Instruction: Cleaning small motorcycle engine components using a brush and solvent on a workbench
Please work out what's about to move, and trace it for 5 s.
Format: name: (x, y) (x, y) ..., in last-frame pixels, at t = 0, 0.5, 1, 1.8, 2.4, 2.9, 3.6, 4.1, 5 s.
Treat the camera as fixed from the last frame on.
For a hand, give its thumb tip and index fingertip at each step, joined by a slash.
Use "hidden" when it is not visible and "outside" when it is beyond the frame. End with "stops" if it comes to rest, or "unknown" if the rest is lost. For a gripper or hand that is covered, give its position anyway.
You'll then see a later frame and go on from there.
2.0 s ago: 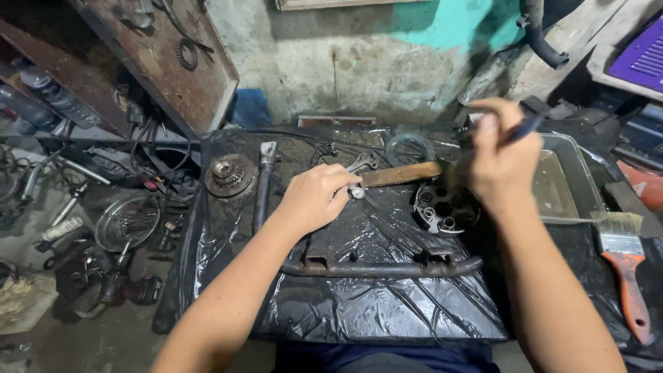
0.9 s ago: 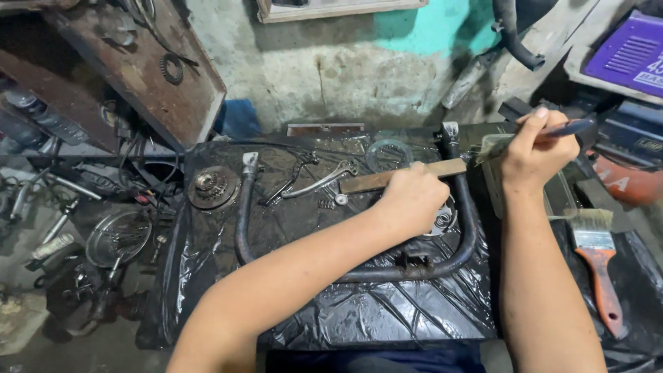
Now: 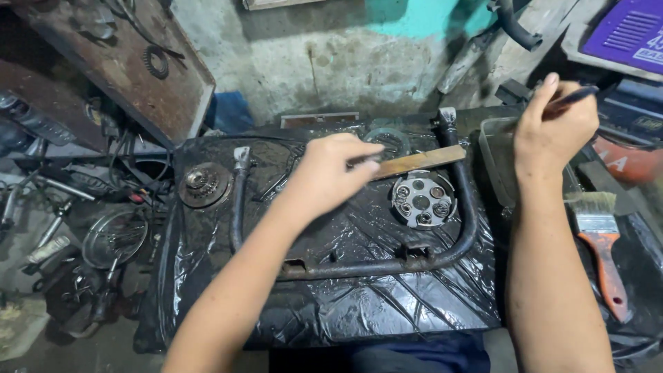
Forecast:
orange-handled paintbrush: (559, 104) (392, 151) (396, 157) (384, 173) (386, 174) (385, 168) (385, 166) (383, 168) (406, 153)
small metal coil spring: (363, 161) (326, 158) (332, 157) (319, 166) (324, 168) (328, 170) (325, 163) (333, 162) (334, 145)
left hand: (375, 163)/(383, 147) (342, 162)/(345, 147) (346, 163)/(346, 144) (338, 159)/(338, 160) (337, 172)/(329, 182) (337, 169)/(332, 183) (341, 168)/(342, 157) (333, 158)/(345, 135) (338, 152)/(340, 144)
right hand: (554, 76)/(547, 101) (373, 143)/(369, 133) (373, 150)/(376, 139) (359, 170)/(359, 160) (359, 172)/(359, 166) (362, 165)/(360, 154) (359, 162)/(359, 156) (360, 162)/(358, 153) (386, 143)/(383, 139)

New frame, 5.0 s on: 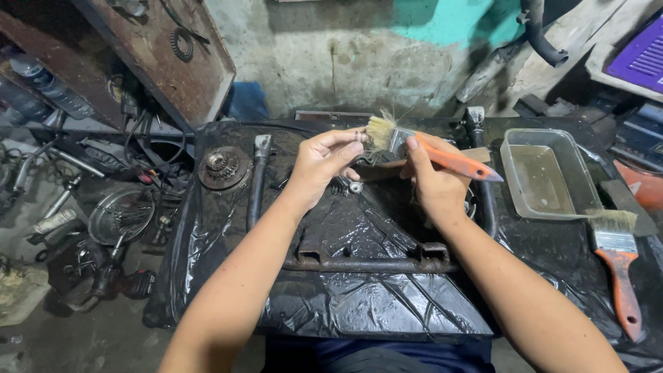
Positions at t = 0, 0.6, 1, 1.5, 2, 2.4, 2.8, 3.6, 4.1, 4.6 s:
orange-handled paintbrush: (430, 151) (426, 160) (417, 164) (429, 156) (420, 165) (411, 173) (427, 164) (413, 159) (422, 153) (425, 154)
small metal coil spring: (362, 137) (368, 153) (359, 152) (352, 146) (346, 153) (343, 158) (362, 144) (364, 137) (375, 130) (371, 131)
left hand: (361, 145)/(363, 137) (365, 152)/(371, 139) (363, 144)/(368, 138) (352, 138)/(366, 142) (345, 128)/(368, 142) (326, 121)/(364, 150) (321, 120)/(370, 145) (347, 130)/(378, 130) (347, 129)/(376, 128) (348, 132)/(371, 131)
right hand: (410, 140)/(407, 137) (408, 150)/(410, 143) (395, 153)/(396, 152) (408, 142)/(410, 138) (396, 154)/(395, 152) (384, 165)/(384, 158) (408, 156)/(406, 149) (389, 153)/(393, 142) (403, 144)/(405, 132) (405, 144)/(408, 135)

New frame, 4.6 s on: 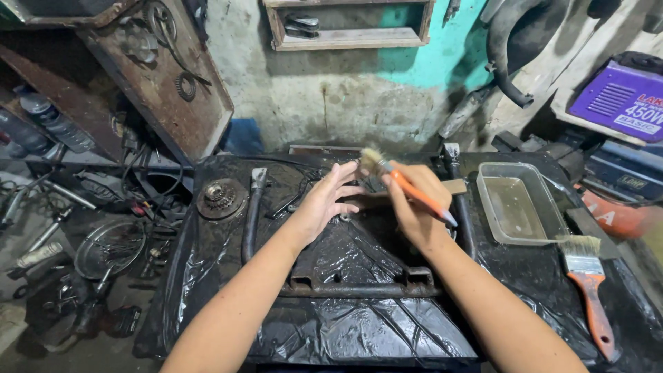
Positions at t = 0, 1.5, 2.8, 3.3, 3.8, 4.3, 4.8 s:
small metal coil spring: (357, 166) (356, 166) (347, 176) stops
left hand: (337, 167)/(358, 165) (338, 166)/(357, 164) (347, 179)/(349, 173) (334, 176)/(346, 174) (340, 176)/(348, 174) (340, 171)/(349, 170) (336, 171)/(346, 171)
right hand: (387, 177)/(389, 169) (392, 171)/(394, 164) (380, 179)/(381, 177) (381, 182)/(380, 182) (374, 189)/(377, 178) (381, 180)/(382, 173) (381, 185)/(383, 178)

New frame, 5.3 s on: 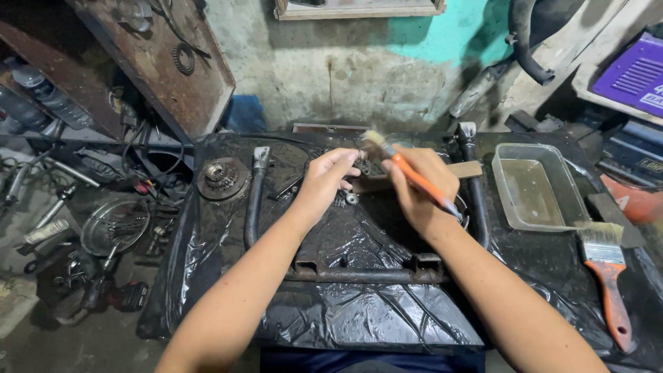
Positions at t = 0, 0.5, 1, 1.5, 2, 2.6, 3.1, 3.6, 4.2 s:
small metal coil spring: (360, 155) (364, 147) (358, 147) (358, 148) (369, 147) (368, 146) (360, 147) (367, 144) (362, 148)
right hand: (387, 161)/(391, 155) (396, 159)/(399, 148) (389, 166)/(392, 154) (382, 168)/(384, 153) (401, 154)/(402, 138) (402, 164)/(400, 148) (385, 169)/(383, 157) (391, 161)/(392, 148) (387, 164)/(389, 153)

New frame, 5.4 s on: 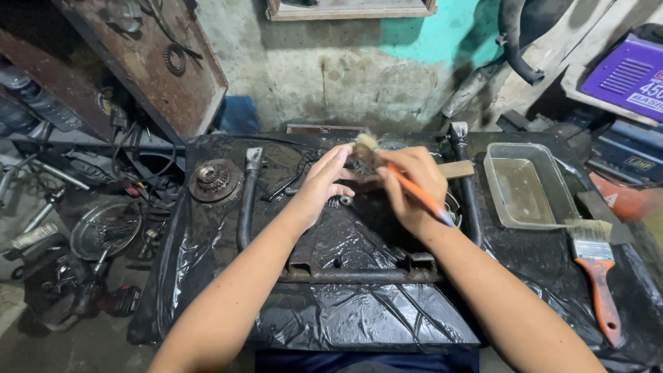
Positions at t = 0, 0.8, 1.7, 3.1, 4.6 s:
small metal coil spring: (351, 149) (332, 167) (342, 157) (352, 150) (339, 158)
left hand: (346, 153)/(359, 145) (324, 140)/(345, 166) (342, 154)/(349, 155) (348, 157)/(354, 151) (335, 153)/(346, 150)
right hand: (381, 168)/(382, 156) (376, 169)/(377, 154) (376, 171)/(375, 160) (388, 158)/(393, 145) (374, 171)/(377, 155)

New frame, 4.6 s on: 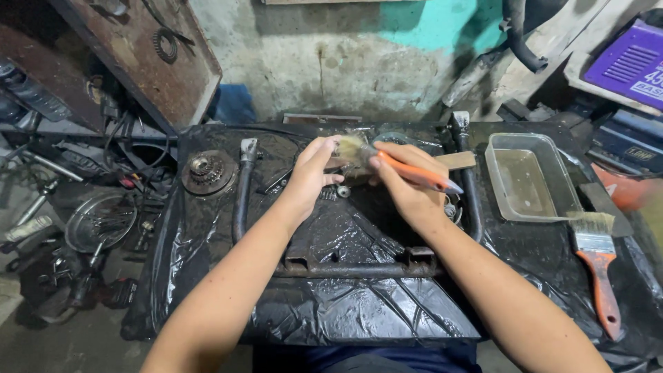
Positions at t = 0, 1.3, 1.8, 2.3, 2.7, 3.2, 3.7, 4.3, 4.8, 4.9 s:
orange-handled paintbrush: (398, 166) (403, 161) (395, 172) (388, 173) (390, 176) (390, 173) (395, 173) (396, 175) (408, 166) (414, 164)
small metal coil spring: (337, 148) (351, 136) (345, 141) (340, 147) (338, 148) (340, 153) (333, 161) (335, 158) (339, 149) (340, 148)
left hand: (332, 143)/(344, 140) (349, 157)/(351, 135) (352, 158)/(352, 140) (322, 132)/(359, 141) (319, 133)/(355, 142) (329, 137)/(357, 145) (322, 135)/(357, 146) (323, 134)/(349, 155) stops
right hand: (373, 162)/(377, 145) (383, 153)/(388, 142) (370, 162)/(373, 148) (368, 164)/(368, 153) (366, 168)/(369, 157) (368, 165)/(368, 152) (371, 169)/(372, 157) (369, 170)/(372, 155) (389, 155)/(391, 143) (393, 153)/(397, 141)

